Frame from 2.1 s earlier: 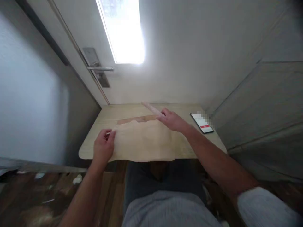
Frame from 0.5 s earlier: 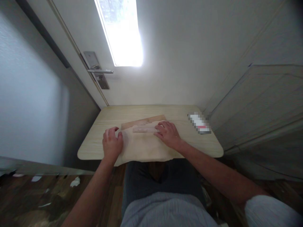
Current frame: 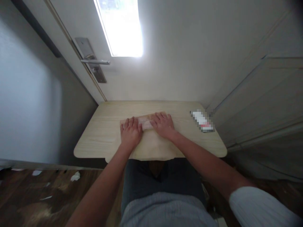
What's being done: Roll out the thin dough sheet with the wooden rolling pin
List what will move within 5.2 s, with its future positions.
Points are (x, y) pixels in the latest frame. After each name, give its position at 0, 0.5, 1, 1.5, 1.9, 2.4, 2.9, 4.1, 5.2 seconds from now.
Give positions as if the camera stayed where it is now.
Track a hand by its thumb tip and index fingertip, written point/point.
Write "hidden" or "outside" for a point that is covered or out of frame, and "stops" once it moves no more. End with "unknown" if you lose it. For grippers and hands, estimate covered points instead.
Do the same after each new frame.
left hand: (141, 126)/(138, 120) (140, 120)/(138, 117) (139, 116)/(137, 117) (141, 123)/(139, 116) (139, 120)/(137, 114) (139, 116)/(139, 112) (139, 118)/(138, 113) (140, 115)/(138, 113) (141, 121)/(139, 116)
right hand: (152, 122)/(152, 117) (150, 115)/(151, 111) (150, 114)/(150, 109) (151, 120)/(153, 114) (150, 116)/(152, 111) (148, 112)/(151, 107) (150, 115)/(152, 110) (148, 114)/(150, 108) (150, 119)/(153, 114)

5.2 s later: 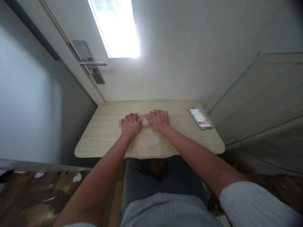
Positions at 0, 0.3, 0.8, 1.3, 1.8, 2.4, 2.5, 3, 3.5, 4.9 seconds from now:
wooden rolling pin: (145, 122) (145, 124) (145, 120) (144, 118) (145, 122) (142, 134) (141, 136) (139, 132) (137, 126) (138, 133)
left hand: (139, 119)/(138, 115) (140, 122)/(139, 118) (139, 115)/(138, 112) (139, 112)/(138, 110) (141, 118)/(139, 114) (140, 140)/(138, 134) (138, 142)/(136, 136) (134, 132)/(130, 125) (131, 123)/(130, 118) (137, 136)/(135, 130)
right hand: (148, 117)/(150, 112) (149, 119)/(151, 114) (146, 113)/(149, 107) (145, 108)/(149, 104) (148, 116)/(151, 110) (147, 124)/(148, 118) (144, 127)/(147, 120) (140, 122)/(144, 115) (137, 113)/(142, 109) (143, 125)/(146, 118)

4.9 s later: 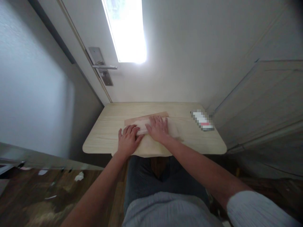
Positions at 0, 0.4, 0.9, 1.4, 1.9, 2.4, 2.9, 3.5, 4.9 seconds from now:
wooden rolling pin: (143, 132) (146, 129) (144, 123) (144, 120) (144, 116) (144, 116) (145, 124) (158, 126) (158, 114)
left hand: (142, 134)/(140, 128) (143, 128)/(141, 123) (140, 117)/(138, 117) (139, 113)/(137, 116) (139, 112)/(137, 116) (140, 109)/(136, 114) (141, 118)/(138, 118) (155, 130)/(154, 126) (157, 110)/(154, 113)
right hand: (148, 124)/(150, 118) (149, 124)/(151, 119) (148, 119)/(150, 114) (149, 115)/(151, 115) (148, 113)/(151, 112) (147, 112)/(151, 111) (148, 120)/(151, 116) (161, 129)/(163, 124) (160, 107)/(164, 106)

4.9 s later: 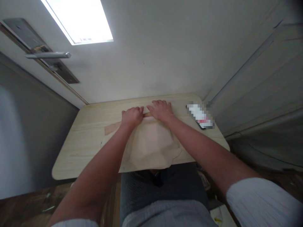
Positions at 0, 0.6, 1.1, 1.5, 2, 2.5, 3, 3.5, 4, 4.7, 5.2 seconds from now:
wooden rolling pin: (147, 114) (147, 115) (150, 134) (148, 140) (145, 133) (142, 122) (139, 115) (138, 113) (139, 114) (146, 134) (151, 149)
left hand: (143, 110)/(141, 113) (143, 112)/(141, 111) (149, 137)/(144, 126) (148, 147)/(144, 137) (144, 136)/(138, 124) (138, 119)/(135, 113) (136, 115)/(136, 112) (133, 107)/(131, 109) (134, 111)/(133, 110) (142, 135)/(139, 124) (148, 161)/(144, 143)
right hand: (148, 106)/(153, 103) (149, 109)/(154, 105) (154, 130)/(158, 119) (153, 134)/(154, 124) (148, 124)/(151, 115) (143, 112)/(146, 105) (141, 106)/(145, 102) (139, 100)/(145, 100) (140, 104)/(146, 102) (148, 127)/(152, 117) (155, 150)/(159, 134)

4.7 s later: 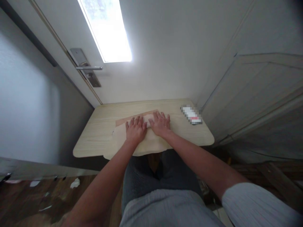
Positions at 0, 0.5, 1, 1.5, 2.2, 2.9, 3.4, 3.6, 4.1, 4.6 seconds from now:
thin pale dough sheet: (142, 136) (142, 136) (142, 136) (143, 136) (141, 136) (141, 130) (141, 126) (141, 127) (148, 124) (153, 125)
wooden rolling pin: (148, 125) (152, 135) (152, 131) (167, 111) (163, 111) (172, 96) (165, 100) (165, 104) (174, 96) (173, 98)
left hand: (146, 124)/(143, 117) (150, 141)/(147, 130) (147, 136)/(147, 130) (124, 124)/(118, 121) (122, 128)/(119, 130) (117, 115)/(114, 116) (124, 114)/(120, 113) (122, 125)/(119, 120) (123, 121)/(124, 121) (132, 131)/(133, 130)
right hand: (150, 119)/(153, 113) (155, 136)/(159, 124) (155, 134)/(156, 128) (167, 117)/(168, 118) (163, 119)/(163, 117) (166, 109)/(170, 109) (164, 106)/(164, 103) (165, 112)/(166, 109) (170, 104)/(172, 102) (173, 104)/(174, 102)

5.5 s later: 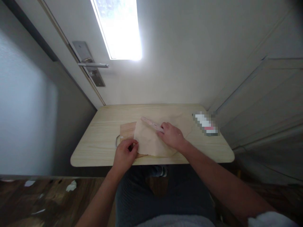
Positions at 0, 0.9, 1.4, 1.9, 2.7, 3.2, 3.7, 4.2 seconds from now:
wooden rolling pin: (158, 128) (156, 126) (153, 130) (149, 134) (149, 133) (149, 136) (147, 138) (148, 143)
left hand: (136, 145)/(137, 144) (153, 115)/(154, 110) (149, 121)/(151, 114) (143, 127)/(145, 119) (145, 118)/(145, 113) (152, 116)/(153, 113) (132, 126)/(131, 121) (127, 154)/(127, 145)
right hand: (158, 132)/(161, 130) (162, 124)/(164, 116) (155, 137)/(159, 125) (148, 149)/(154, 133) (152, 137)/(153, 135) (149, 141)/(151, 130) (155, 147)/(156, 142) (161, 146)/(160, 141)

